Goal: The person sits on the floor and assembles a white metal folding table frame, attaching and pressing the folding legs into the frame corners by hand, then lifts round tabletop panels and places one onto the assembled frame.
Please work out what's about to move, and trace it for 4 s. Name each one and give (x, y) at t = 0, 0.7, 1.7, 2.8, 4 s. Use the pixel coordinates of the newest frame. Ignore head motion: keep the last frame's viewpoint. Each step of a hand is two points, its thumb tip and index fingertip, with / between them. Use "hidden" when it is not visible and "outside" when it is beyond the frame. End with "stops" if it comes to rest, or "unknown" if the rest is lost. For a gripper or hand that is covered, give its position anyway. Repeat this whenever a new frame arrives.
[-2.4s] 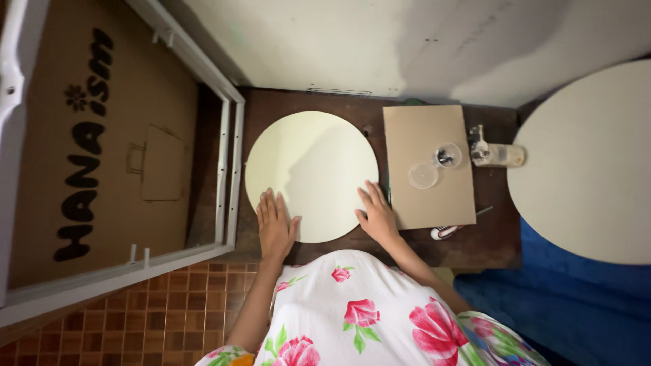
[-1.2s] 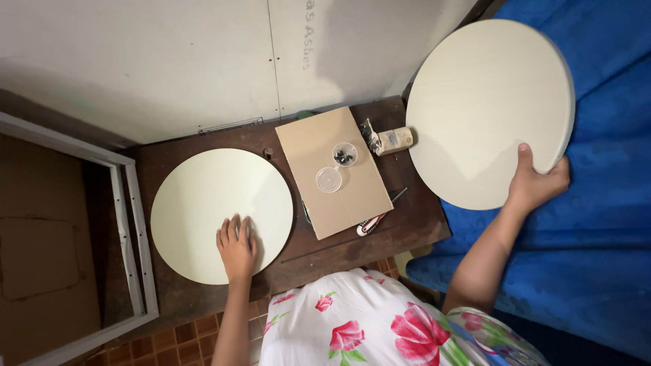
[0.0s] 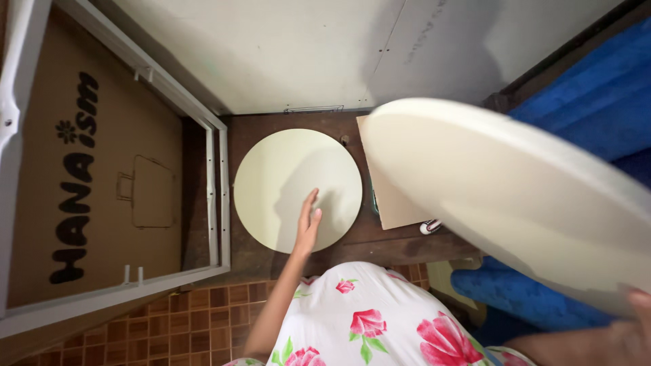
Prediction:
large round cream tabletop panel: (524, 203) (286, 178) (308, 171) (313, 170) (315, 171)
left hand: (321, 209)/(316, 190) (230, 239)/(227, 229) (270, 220)/(267, 219) (274, 217)/(268, 236) (351, 212)/(345, 184)
right hand: (627, 286)/(648, 290) (350, 133)/(352, 126) (345, 119)/(350, 119) (351, 135)/(354, 119) (367, 228)/(359, 221)

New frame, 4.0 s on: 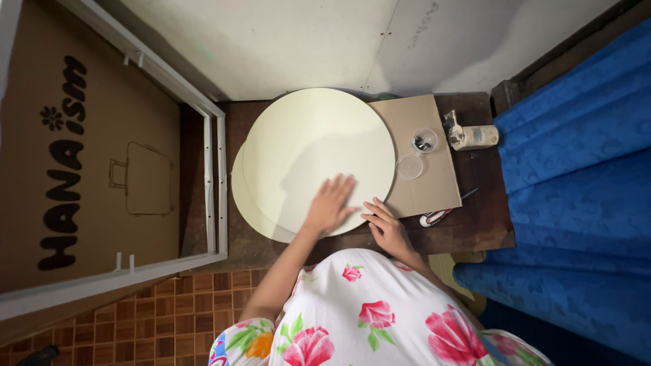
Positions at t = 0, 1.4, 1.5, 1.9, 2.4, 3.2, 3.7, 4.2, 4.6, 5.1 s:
large round cream tabletop panel: (319, 163) (298, 154) (296, 152) (295, 149) (291, 142) (308, 196) (521, 248) outside outside outside
left hand: (355, 206)/(349, 177) (280, 209)/(255, 193) (291, 209)/(261, 192) (289, 209)/(266, 193) (285, 210)/(264, 192) (240, 210)/(248, 206) (318, 165)/(327, 155) outside/(639, 109) outside/(637, 73) outside/(627, 37)
right hand: (371, 223)/(364, 216) (360, 102)/(366, 91) (355, 95)/(362, 85) (344, 89)/(357, 93) (350, 91)/(363, 80) (389, 220)/(405, 199) (549, 322)/(551, 299) (555, 299)/(574, 298) (534, 250)/(547, 248) (546, 221)/(555, 221)

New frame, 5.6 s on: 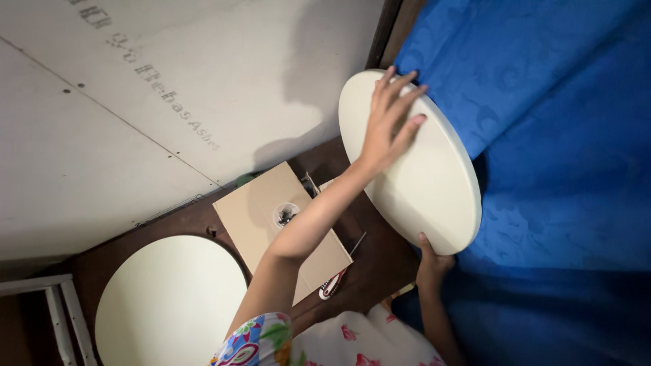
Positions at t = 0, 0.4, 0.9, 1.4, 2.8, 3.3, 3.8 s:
large round cream tabletop panel: (411, 163) (418, 158) (420, 156) (418, 148) (376, 166) stops
small round cream tabletop panel: (171, 310) (171, 310) (171, 310) (171, 310) (181, 308) (175, 313) (164, 364)
left hand: (422, 115)/(422, 90) (447, 109)/(446, 83) (451, 114)/(444, 72) (296, 283)/(293, 261) (217, 364)/(179, 347) (226, 364)/(196, 345) outside
right hand: (422, 235)/(429, 230) (424, 232)/(432, 224) (427, 225)/(435, 217) (434, 236)/(451, 225) (182, 242)/(198, 225) (167, 277)/(180, 259) (177, 365)/(181, 339)

